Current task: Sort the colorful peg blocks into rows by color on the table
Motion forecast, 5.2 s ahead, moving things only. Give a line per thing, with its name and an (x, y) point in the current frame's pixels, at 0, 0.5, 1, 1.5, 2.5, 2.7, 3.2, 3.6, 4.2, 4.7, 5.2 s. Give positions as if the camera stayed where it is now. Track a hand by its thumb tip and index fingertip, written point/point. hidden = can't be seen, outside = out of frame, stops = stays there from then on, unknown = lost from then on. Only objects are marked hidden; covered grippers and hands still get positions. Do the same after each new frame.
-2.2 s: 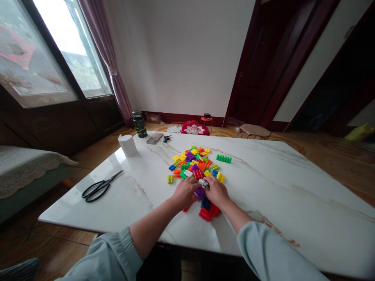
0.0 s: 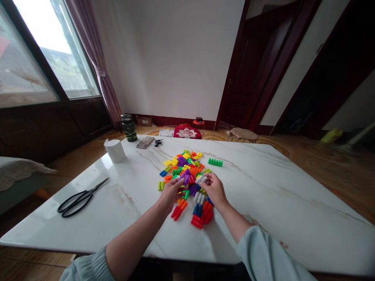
white peg block: (201, 180) (217, 168) (213, 164) stops
white peg block: (199, 198) (199, 198) (199, 198) (199, 198) (199, 198) (199, 198) (199, 198) (199, 198) (199, 197) (192, 182) (189, 184)
purple peg block: (186, 180) (177, 174) (178, 173) (178, 175) (190, 179) (200, 178) (200, 177) (200, 181) (188, 193) stops
left hand: (186, 178)/(185, 181) (185, 175)/(182, 179) (186, 175)/(183, 179) (186, 177)/(182, 176) (191, 186)/(192, 186) (186, 182)/(187, 181) (188, 183)/(189, 183) (185, 200)/(187, 199) (187, 200)/(188, 198) (191, 176)/(193, 187) (194, 179)/(193, 183)
right hand: (200, 181)/(204, 175) (215, 169)/(217, 165) (212, 166)/(214, 163) (206, 163)/(206, 163) (193, 178)/(194, 175) (201, 179)/(203, 171) (202, 178)/(204, 172) (199, 182)/(202, 176) (200, 201)/(195, 191) (193, 181)/(198, 180) (190, 185)/(192, 174)

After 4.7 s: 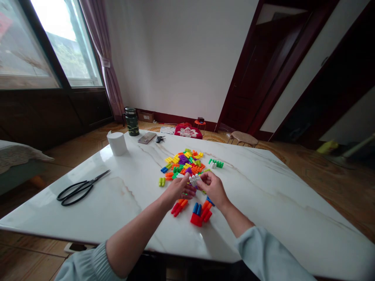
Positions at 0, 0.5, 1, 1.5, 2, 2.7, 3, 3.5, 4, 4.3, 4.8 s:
white peg block: (195, 180) (192, 182) (187, 182) (221, 169) stops
white peg block: (180, 176) (180, 176) (180, 176) (180, 176) (180, 176) (180, 176) (180, 179) (188, 180) (213, 169) (220, 170) (216, 168)
left hand: (194, 174)/(195, 186) (197, 178)/(196, 181) (189, 179)/(189, 179) (190, 213)/(193, 198) (190, 212)/(193, 198) (174, 186)/(184, 174) (177, 181)/(182, 179) (184, 182)/(187, 184) (185, 185)/(188, 180) (186, 196)/(188, 190) (184, 193)/(187, 188)
right hand: (196, 180)/(200, 179) (193, 183)/(195, 173) (186, 185)/(187, 175) (218, 170)/(222, 169) (217, 167)/(222, 167) (218, 170)/(221, 172) (196, 177)/(196, 175) (190, 181)/(186, 180) (211, 171)/(213, 169) (219, 171)/(221, 169) (214, 168)/(217, 166)

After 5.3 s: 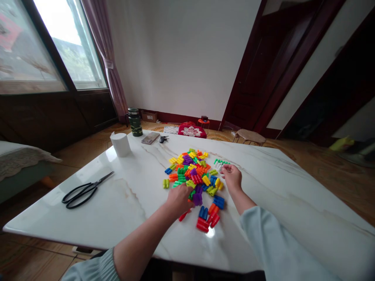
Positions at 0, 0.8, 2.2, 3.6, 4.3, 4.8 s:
purple peg block: (197, 199) (201, 191) (214, 179) (206, 181) (233, 177) (227, 171)
purple peg block: hidden hidden (201, 187) (196, 179) stops
left hand: (194, 207)/(193, 192) (201, 189)/(194, 193) (197, 207)/(202, 195) (202, 180)/(199, 184) stops
right hand: (222, 166)/(223, 166) (205, 182)/(205, 183) (208, 180)/(210, 176) (202, 183)/(204, 177) (230, 179)/(233, 177) (226, 172)/(229, 170)

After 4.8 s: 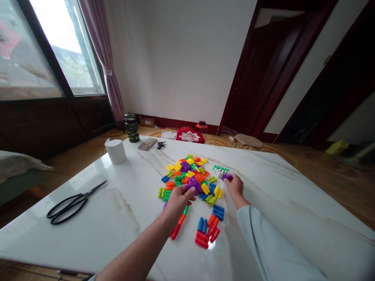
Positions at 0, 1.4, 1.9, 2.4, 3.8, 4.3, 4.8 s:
purple peg block: (193, 186) (192, 189) (196, 192) (232, 183) (231, 180) stops
purple peg block: (165, 206) (165, 206) (165, 206) (165, 206) (169, 205) (180, 197) (194, 199)
left hand: (200, 187)/(195, 194) (193, 195)/(190, 199) (198, 199)/(197, 200) (200, 207)/(204, 203) (174, 214)/(171, 205) (184, 196)/(182, 193) (198, 203)/(194, 201)
right hand: (226, 179)/(228, 177) (192, 193)/(194, 184) (198, 194)/(198, 190) (236, 185)/(235, 183) (217, 185)/(217, 183) (196, 199)/(195, 194) (190, 201)/(191, 194)

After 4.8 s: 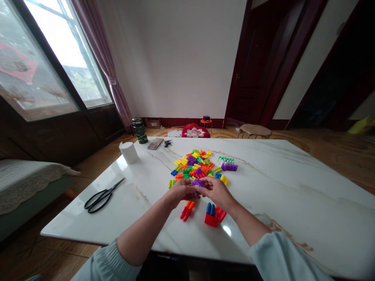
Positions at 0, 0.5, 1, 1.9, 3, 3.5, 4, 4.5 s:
purple peg block: (198, 183) (198, 200) (200, 185) (200, 185) (200, 185) (200, 185) hidden hidden
blue peg block: (224, 197) (224, 197) (224, 197) (224, 192) (212, 184) (211, 184) stops
blue peg block: (211, 209) (211, 209) (211, 209) hidden hidden hidden (201, 183) (200, 182)
left hand: (203, 188)/(200, 188) (206, 195)/(197, 205) (191, 185)/(191, 177) (210, 221)/(217, 213) (199, 203)/(206, 195) (196, 196)/(205, 193) (205, 182)/(201, 179) (203, 184)/(197, 180)
right hand: (196, 187)/(197, 182) (198, 207)/(199, 200) (216, 182)/(217, 179) (226, 200)/(225, 195) (214, 187)/(213, 185) (213, 187)/(212, 185) (208, 184)/(209, 181) (208, 183)/(208, 181)

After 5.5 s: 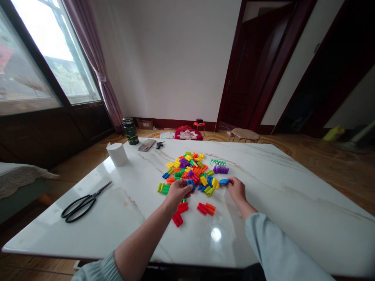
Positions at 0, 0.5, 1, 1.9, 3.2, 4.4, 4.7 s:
blue peg block: (224, 182) (222, 178) (210, 178) (222, 176) (219, 173) stops
yellow peg block: (215, 183) (215, 183) (199, 182) (200, 183) (200, 183) hidden hidden
left hand: (197, 185)/(190, 184) (197, 184)/(191, 183) (197, 183)/(191, 183) (197, 184)/(191, 184) (191, 183)/(186, 175) (193, 184)/(191, 180) (192, 185)/(191, 181)
right hand: (228, 182)/(226, 180) (226, 178)/(226, 178) (210, 179)/(209, 178) (226, 176)/(223, 173) (199, 192)/(202, 179) (198, 200)/(195, 190) (199, 202)/(195, 192)

